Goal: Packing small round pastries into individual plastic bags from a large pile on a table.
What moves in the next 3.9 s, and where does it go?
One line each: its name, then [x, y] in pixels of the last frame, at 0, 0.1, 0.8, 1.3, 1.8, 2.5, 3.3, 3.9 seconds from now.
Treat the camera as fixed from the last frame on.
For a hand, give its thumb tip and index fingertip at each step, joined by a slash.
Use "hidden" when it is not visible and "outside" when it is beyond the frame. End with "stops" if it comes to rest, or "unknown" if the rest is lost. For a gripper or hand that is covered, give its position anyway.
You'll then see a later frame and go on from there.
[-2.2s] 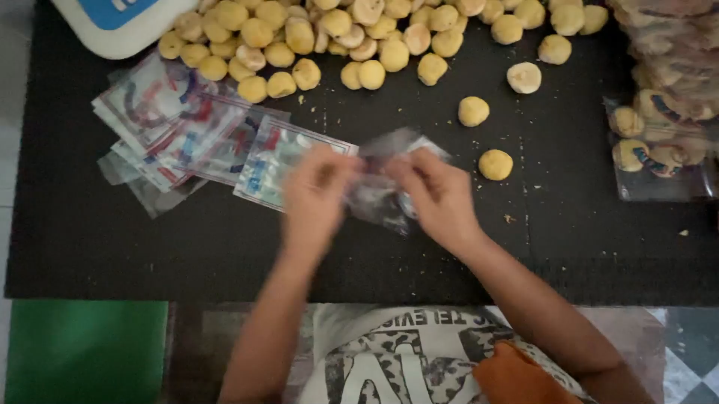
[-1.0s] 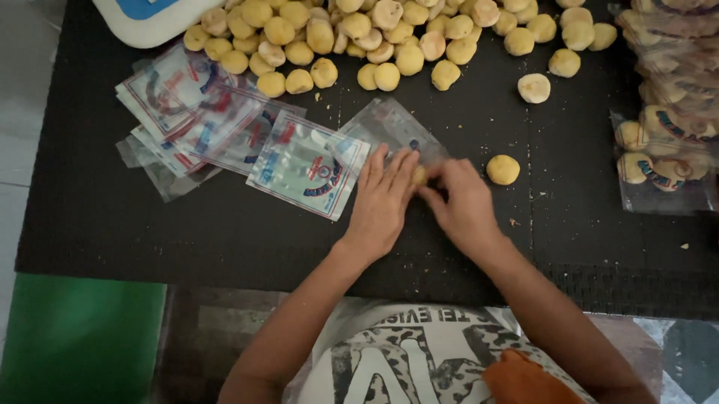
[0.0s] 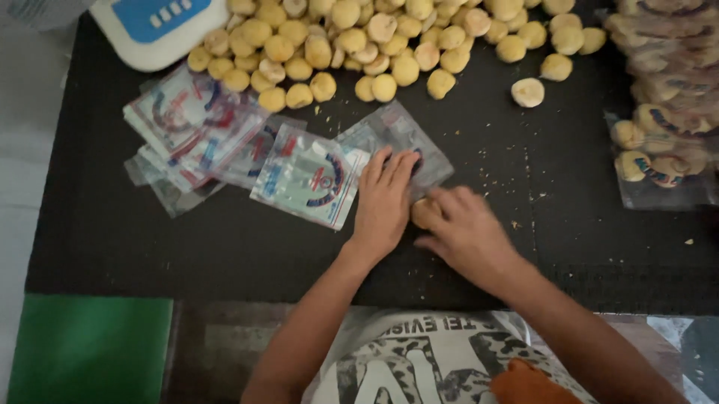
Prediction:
clear printed plastic bag: [399, 149] [399, 149] [394, 150] [387, 137] [383, 140] [371, 141] [387, 147] [382, 162]
round yellow pastry: hidden hidden hidden hidden hidden hidden [359, 134] [339, 146]
round yellow pastry: [425, 212] [424, 208] [417, 175] hidden hidden hidden [386, 131] [366, 136]
round yellow pastry: [440, 84] [440, 84] [440, 84] [429, 176] [421, 181] [414, 152] [407, 119] hidden
left hand: [405, 182]/[417, 153] [404, 184]/[416, 153] [431, 184]/[417, 153] [420, 182]/[416, 153] [410, 183]/[416, 156] [410, 176]/[419, 153] [372, 169]/[375, 149] [371, 184]/[384, 155]
right hand: [422, 242]/[415, 211] [421, 211]/[420, 195] [449, 107]/[453, 94] [432, 196]/[436, 159] [421, 195]/[427, 177] [420, 166]/[418, 148] [430, 177]/[418, 136] [346, 100]/[343, 60]

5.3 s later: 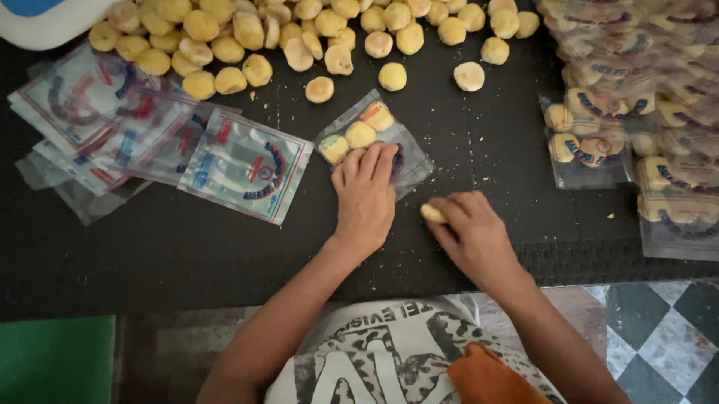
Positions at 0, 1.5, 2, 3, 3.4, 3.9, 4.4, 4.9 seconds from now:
clear printed plastic bag: [376, 148] [357, 137] [357, 141] [321, 135] [348, 148] [347, 147] [350, 141] [349, 137]
round yellow pastry: [334, 148] [320, 145] [320, 144] [287, 138] [315, 125] [316, 123] [318, 119] [322, 112]
round yellow pastry: [361, 135] [346, 132] [348, 133] [314, 128] [344, 123] [345, 124] [346, 118] [350, 111]
round yellow pastry: [377, 116] [362, 114] [366, 115] [334, 112] [370, 120] [371, 118] [371, 111] [376, 107]
round yellow pastry: [433, 213] hidden hidden hidden hidden [321, 155] [322, 150] [322, 144]
round yellow pastry: hidden [388, 170] hidden hidden hidden [347, 153] hidden hidden
round yellow pastry: [392, 76] [406, 109] [401, 185] [384, 162] [378, 153] [373, 148] hidden hidden
left hand: [391, 169]/[395, 150] [397, 172]/[388, 145] [390, 170]/[394, 157] [357, 161]/[366, 137] [379, 160]/[379, 136] [328, 174]/[330, 169] [326, 175]/[323, 143] [328, 170]/[331, 164]
right hand: [427, 225]/[430, 204] [400, 124]/[416, 93] [405, 205]/[410, 171] [370, 168]/[368, 167] [384, 194]/[385, 194] [381, 193]/[369, 176] [346, 166]/[343, 148] [346, 165]/[348, 145]

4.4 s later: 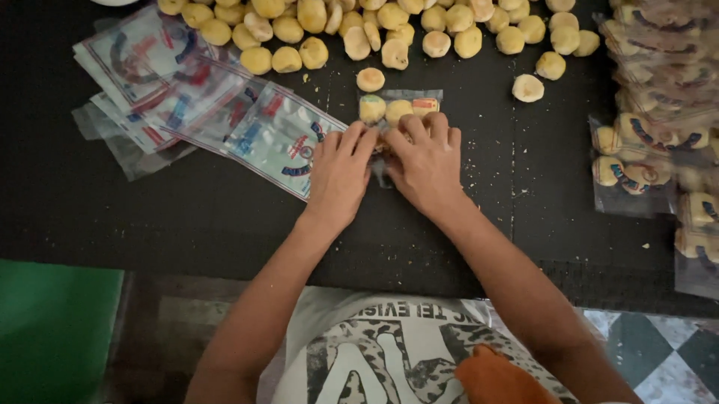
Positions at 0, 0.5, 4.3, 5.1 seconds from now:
clear printed plastic bag: [399, 135] [403, 132] hidden [640, 40]
clear printed plastic bag: [286, 139] [286, 139] [282, 137] [317, 210]
clear printed plastic bag: hidden hidden [287, 144] [320, 224]
round yellow pastry: [372, 109] [381, 103] hidden [616, 12]
round yellow pastry: [399, 111] [410, 106] hidden [643, 17]
round yellow pastry: [426, 108] [441, 107] hidden hidden
left hand: [369, 165]/[373, 133] [371, 161]/[375, 155] [334, 178]/[311, 162] [296, 158]/[291, 158]

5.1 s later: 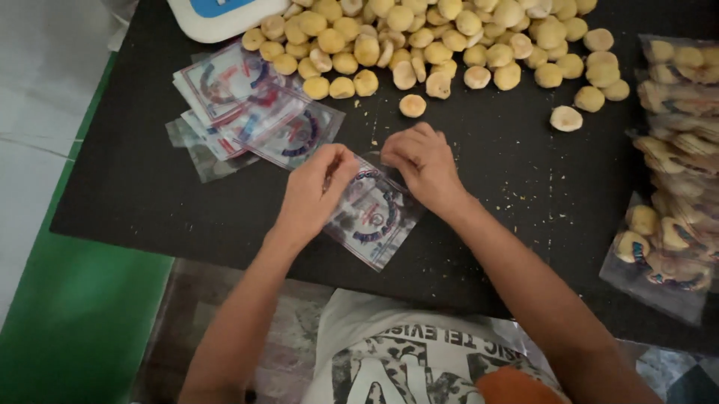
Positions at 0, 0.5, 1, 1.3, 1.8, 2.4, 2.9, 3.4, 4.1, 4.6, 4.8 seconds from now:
clear printed plastic bag: [368, 211] [398, 156] [412, 174] [367, 100] [402, 146] [402, 134] stops
round browned pastry: [412, 105] [412, 105] [412, 105] [412, 105] [455, 139] [433, 157] hidden hidden hidden hidden hidden
round browned pastry: [438, 85] [438, 85] [438, 85] [438, 85] [438, 85] [438, 85] [438, 85] [438, 88] [435, 147] hidden hidden
round browned pastry: [476, 77] [476, 77] [476, 77] [476, 77] [476, 77] [476, 77] [476, 77] [476, 77] [476, 77] [481, 125] [455, 174]
left hand: [355, 164]/[349, 165] [384, 159]/[369, 165] [428, 200]/[406, 200] [346, 114]/[346, 129] [407, 176]/[412, 158] [429, 163]/[424, 135] [409, 160]/[419, 137] [415, 164]/[424, 139] [431, 162]/[427, 136] [442, 157]/[443, 133] [440, 145]/[446, 132]
right hand: [382, 155]/[382, 158] [411, 156]/[416, 154] [419, 173]/[422, 179] [402, 149]/[403, 138] [455, 136]/[458, 120] [437, 153]/[440, 153] [446, 96]/[445, 89] [435, 90]/[442, 83] [482, 125]/[474, 125] [484, 122]/[488, 117] [461, 164]/[473, 157]

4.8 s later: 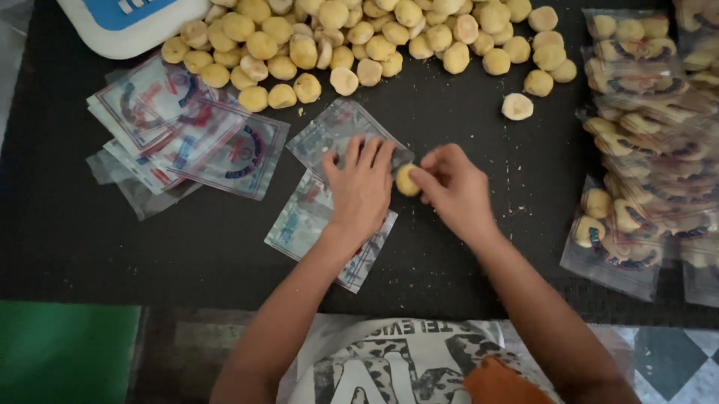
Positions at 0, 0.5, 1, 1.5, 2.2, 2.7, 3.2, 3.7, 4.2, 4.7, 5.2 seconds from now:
clear printed plastic bag: [348, 147] [341, 139] [379, 157] [389, 141] [397, 137] [384, 134] [413, 172] [398, 137] [396, 137] [395, 134] [385, 131]
round browned pastry: hidden hidden hidden [361, 139] [368, 126] [372, 120] [390, 161] [375, 140] [370, 132] [371, 135] [355, 127]
round browned pastry: hidden hidden [381, 169] [387, 136] [395, 122] [405, 137] [416, 153] [396, 121] [394, 118] [395, 121] [380, 115]
round browned pastry: [409, 180] [395, 159] [407, 170] [414, 139] [420, 126] [430, 136] [440, 146] [413, 107] [417, 109] [417, 111] [402, 107]
round pale pastry: [517, 107] [517, 107] [517, 107] [517, 107] [517, 107] [517, 107] [513, 101] [441, 168] hidden hidden hidden
round yellow pastry: [538, 83] [538, 83] [538, 83] [538, 83] [538, 83] [538, 83] [538, 83] [538, 83] [529, 86] [417, 165] [408, 160]
round yellow pastry: [564, 71] [564, 71] [564, 71] [564, 71] [564, 71] [564, 71] [564, 71] [564, 71] [564, 71] [564, 71] [519, 100]
left hand: [387, 154]/[392, 140] [389, 169]/[389, 145] [377, 189]/[374, 156] [354, 154]/[357, 150] [362, 156]/[367, 137] [370, 177]/[377, 155] [418, 208]/[438, 180] [426, 159]/[423, 130] [408, 168]/[421, 137] [416, 162]/[419, 133] [413, 163]/[416, 138]
right hand: [411, 172]/[423, 163] [387, 168]/[386, 136] [411, 189]/[414, 180] [413, 167]/[412, 155] [384, 143]/[371, 124] [366, 127]/[386, 122] [482, 132]/[492, 102] [452, 161]/[464, 159] [520, 98]/[532, 70] [431, 171]/[434, 157] [515, 104]/[525, 98]

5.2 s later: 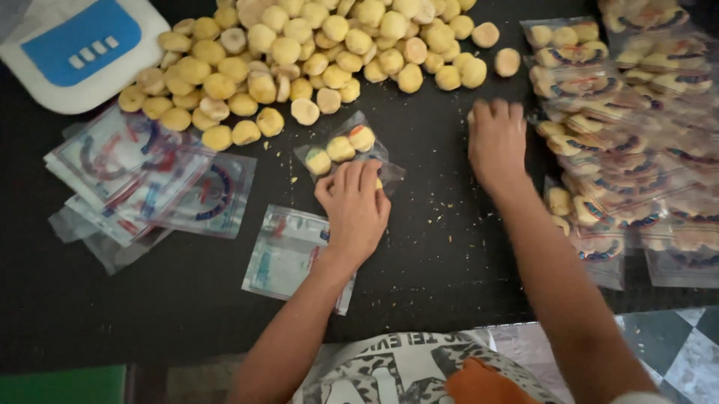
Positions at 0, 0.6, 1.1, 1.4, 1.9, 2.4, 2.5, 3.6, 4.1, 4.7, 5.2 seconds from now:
clear printed plastic bag: [349, 160] [345, 166] [349, 163] [351, 166] [342, 159] [345, 164] [351, 169] [358, 161] [554, 7] hidden hidden
clear printed plastic bag: [300, 259] [300, 259] [300, 259] [300, 259] [300, 259] [300, 259] [300, 259] [300, 259] [300, 259] [300, 259] [331, 289]
clear printed plastic bag: [202, 193] [202, 193] [202, 193] [202, 193] [202, 193] [202, 193] [202, 193] [202, 193] [207, 191] [203, 188] [225, 213]
round browned pastry: [318, 162] [315, 166] [318, 162] [320, 164] [312, 161] [316, 156] [324, 152] [332, 146] hidden hidden hidden
round browned pastry: [340, 148] [338, 154] [342, 151] [343, 153] [334, 150] [342, 149] [349, 148] [358, 145] hidden hidden hidden
round browned pastry: [362, 138] [360, 144] [364, 140] [365, 142] [354, 138] [365, 144] [374, 144] [382, 143] hidden hidden hidden
round yellow pastry: [376, 184] [373, 195] hidden hidden hidden hidden hidden [357, 166] hidden hidden hidden
round yellow pastry: [474, 116] [397, 217] [398, 204] [398, 196] [391, 187] [383, 178] hidden hidden hidden hidden hidden
left hand: [381, 187]/[380, 164] [370, 181]/[370, 164] [387, 188]/[379, 169] [386, 186]/[389, 170] [374, 188]/[384, 160] [381, 184]/[383, 162] [382, 180]/[387, 157] [333, 182]/[338, 186] [212, 188]/[178, 170] [238, 202]/[213, 191] [303, 211]/[310, 216]
right hand: [471, 120]/[478, 113] [392, 222]/[386, 197] [414, 223]/[405, 181] [388, 207]/[409, 185] [383, 186]/[392, 170] [389, 196]/[391, 196] [391, 204]/[390, 200] [344, 192]/[347, 183] [584, 20]/[581, 33] [465, 352]/[464, 367] [324, 222]/[319, 209]

